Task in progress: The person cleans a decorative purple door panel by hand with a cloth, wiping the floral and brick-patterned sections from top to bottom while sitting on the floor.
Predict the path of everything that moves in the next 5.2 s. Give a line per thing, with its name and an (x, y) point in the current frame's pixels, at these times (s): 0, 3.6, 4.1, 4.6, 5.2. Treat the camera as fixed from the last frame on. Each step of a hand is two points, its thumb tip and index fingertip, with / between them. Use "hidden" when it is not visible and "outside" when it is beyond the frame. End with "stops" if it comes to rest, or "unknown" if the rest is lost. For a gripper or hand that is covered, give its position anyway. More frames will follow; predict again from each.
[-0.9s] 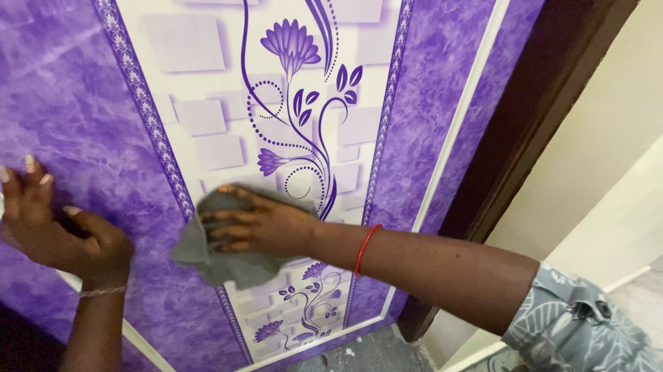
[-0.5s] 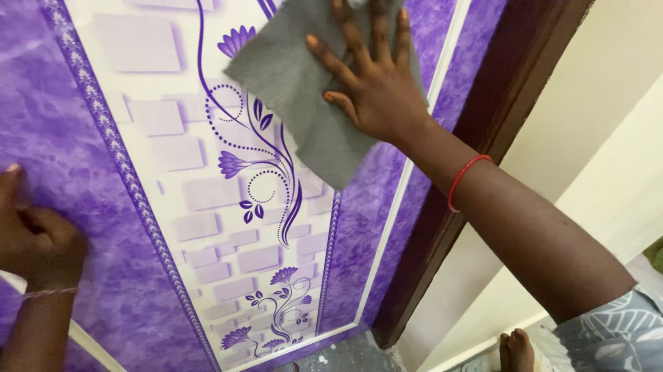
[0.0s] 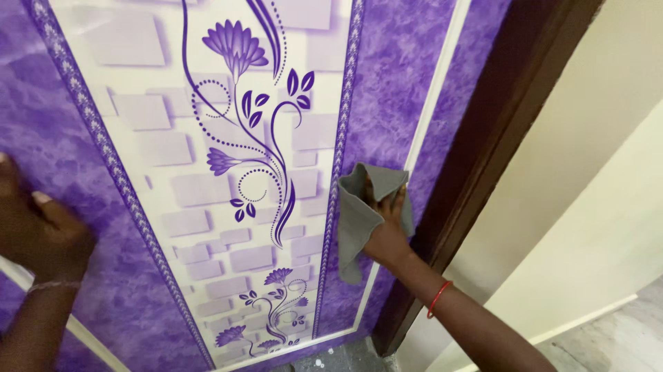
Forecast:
grey cleaning cloth: (368, 212) hidden outside (269, 348) (277, 310)
right hand: (345, 226)/(345, 190) outside outside/(327, 368) (294, 368)/(283, 339) (310, 325)/(318, 318)

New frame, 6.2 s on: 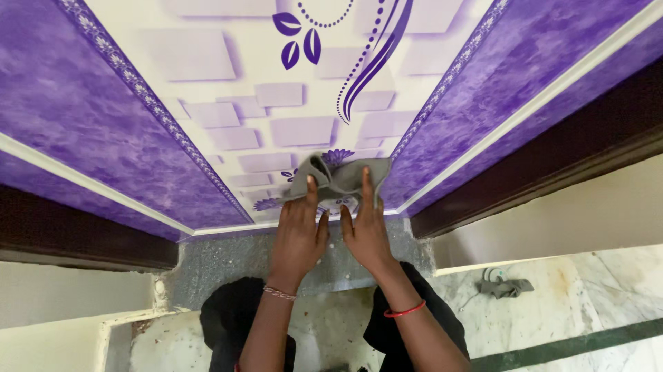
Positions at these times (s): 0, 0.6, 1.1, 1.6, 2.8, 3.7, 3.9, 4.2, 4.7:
grey cleaning cloth: (337, 178) (334, 183) (335, 187) (344, 183) (332, 194) (327, 193) (329, 186) (329, 194) (332, 191)
left hand: (325, 215)/(305, 176) (322, 216)/(298, 177) (321, 209)/(306, 197) (329, 212)/(322, 183) (338, 226)/(335, 196) (334, 222)/(333, 193) (336, 217)/(332, 186) (338, 227)/(334, 200) (342, 221)/(336, 195)
right hand: (343, 209)/(366, 171) (354, 207)/(381, 179) (363, 211)/(363, 204) (352, 214)/(371, 184) (340, 232)/(344, 201) (344, 231)/(342, 197) (348, 227)/(348, 194) (350, 233)/(342, 201) (355, 227)/(347, 201)

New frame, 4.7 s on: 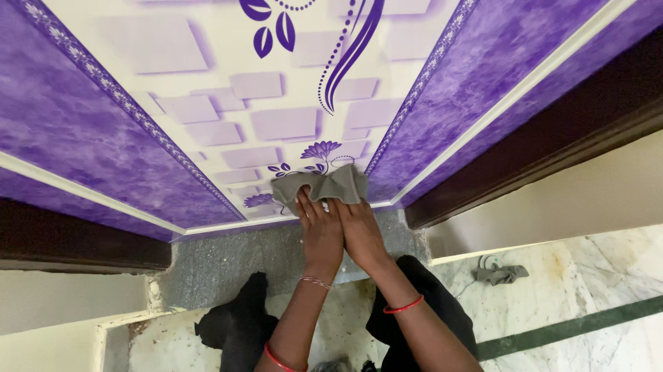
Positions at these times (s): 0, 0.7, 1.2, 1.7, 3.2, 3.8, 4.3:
left hand: (332, 217)/(324, 192) (329, 211)/(319, 183) (324, 209)/(310, 183) (328, 212)/(321, 183) (325, 204)/(308, 169) (322, 215)/(318, 190) (321, 217)/(317, 187)
right hand: (345, 223)/(336, 197) (339, 219)/(336, 189) (332, 214)/(335, 185) (334, 219)/(335, 186) (339, 204)/(343, 181) (330, 218)/(329, 192) (333, 225)/(327, 197)

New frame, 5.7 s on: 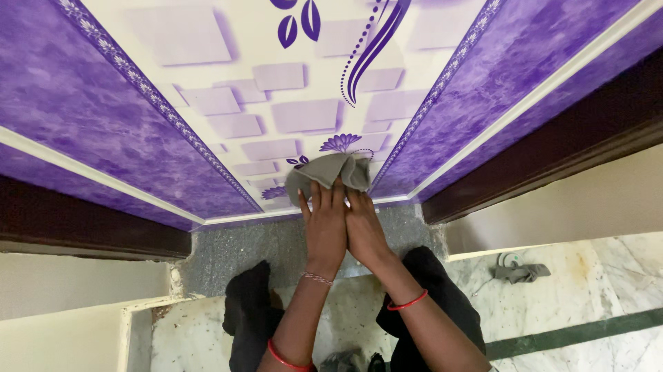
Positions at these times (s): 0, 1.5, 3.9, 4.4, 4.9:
grey cleaning cloth: (327, 174) (324, 176) hidden hidden (327, 193)

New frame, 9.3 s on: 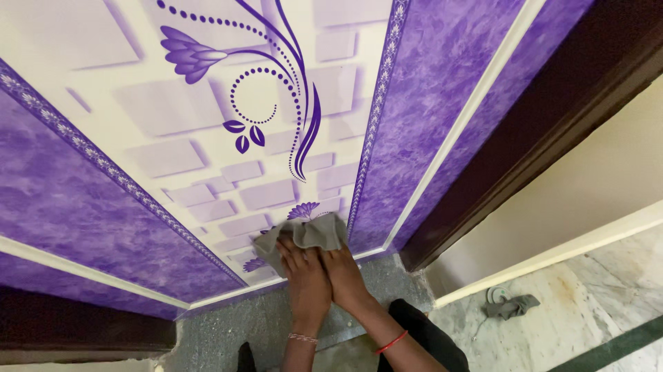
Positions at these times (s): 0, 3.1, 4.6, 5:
grey cleaning cloth: (300, 236) outside outside outside
right hand: (326, 271)/(322, 238) outside unknown

